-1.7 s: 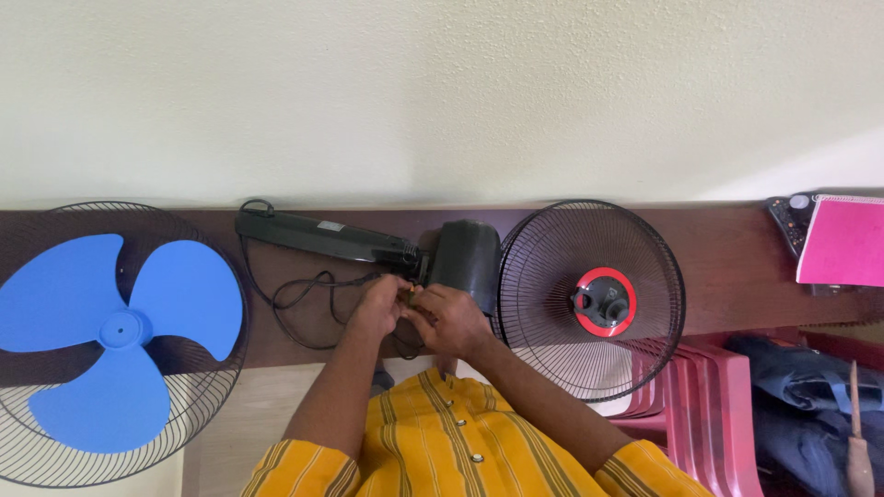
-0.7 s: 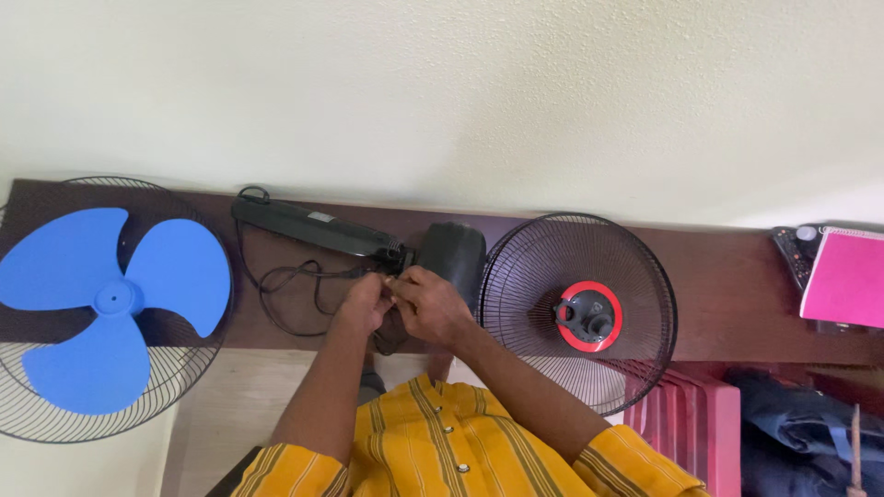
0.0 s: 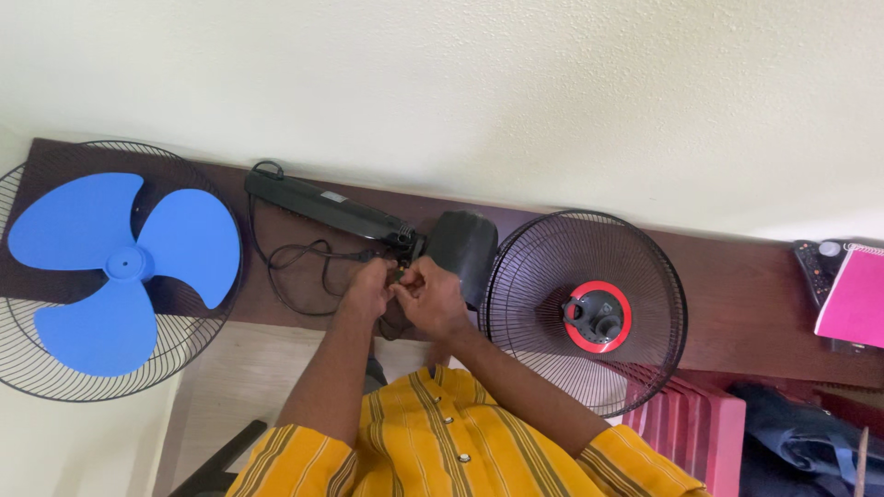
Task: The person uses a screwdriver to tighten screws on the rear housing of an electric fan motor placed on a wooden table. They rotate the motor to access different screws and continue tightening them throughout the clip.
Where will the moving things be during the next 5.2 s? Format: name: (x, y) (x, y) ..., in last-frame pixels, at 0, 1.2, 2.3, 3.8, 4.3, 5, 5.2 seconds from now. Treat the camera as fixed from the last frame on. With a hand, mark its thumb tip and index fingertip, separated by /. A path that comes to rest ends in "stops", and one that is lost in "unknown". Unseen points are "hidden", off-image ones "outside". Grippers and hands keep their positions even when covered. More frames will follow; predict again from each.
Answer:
right hand: (394, 286)/(409, 278) (396, 293)/(417, 252) (399, 292)/(422, 250) (400, 297)/(419, 268) stops

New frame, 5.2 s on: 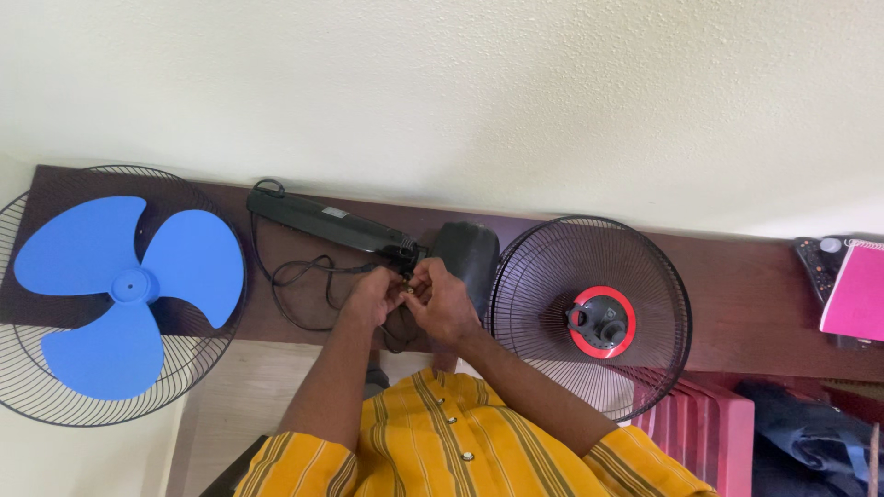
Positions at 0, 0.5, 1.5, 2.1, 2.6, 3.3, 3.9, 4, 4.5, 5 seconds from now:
black fan motor with stand arm: (414, 253) (414, 253) (413, 263) (418, 266) (430, 261) (424, 267) (419, 272) (418, 274) stops
left hand: (396, 272)/(403, 273) (396, 271)/(403, 272) (411, 247)/(415, 256) (401, 249)/(417, 256) (346, 261)/(401, 245) (336, 273)/(393, 247) (336, 276)/(401, 253) (335, 278)/(389, 254) (333, 278)/(377, 257) (337, 278)/(379, 269)
right hand: (404, 295)/(419, 272) (415, 289)/(429, 272) (460, 257)/(517, 266) (459, 273)/(510, 266) (463, 299)/(524, 247) (455, 321)/(514, 270) (454, 335)/(501, 286) (456, 342)/(499, 293) (454, 359)/(486, 315) (481, 333)/(491, 315)

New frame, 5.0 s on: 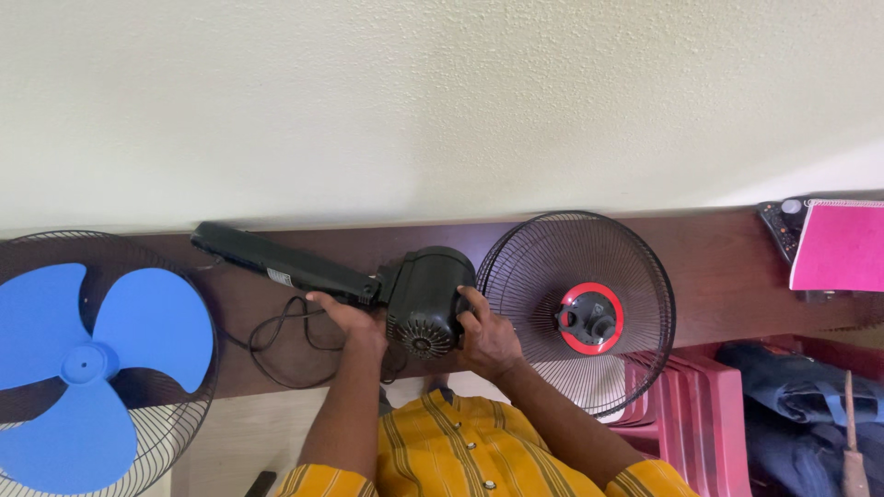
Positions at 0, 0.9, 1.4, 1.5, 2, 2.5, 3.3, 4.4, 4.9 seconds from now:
black fan motor with stand arm: (380, 290) (384, 291) (385, 290) (384, 291) (386, 290) (389, 287) (378, 269) (386, 261) (390, 260)
left hand: (306, 300)/(349, 282) (361, 268)/(382, 269) (360, 268)/(382, 269) (360, 269)/(382, 269) (363, 270)/(379, 272) (364, 266)/(380, 267) (367, 256)/(369, 263) (381, 253)/(382, 276) (390, 257)/(392, 263)
right hand: (459, 331)/(466, 313) (453, 348)/(471, 323) (461, 348)/(471, 323) (463, 350)/(472, 321) (464, 349)/(466, 298) (461, 352)/(464, 286) (441, 306)/(457, 236) (457, 237)/(465, 242) (461, 242)/(486, 235)

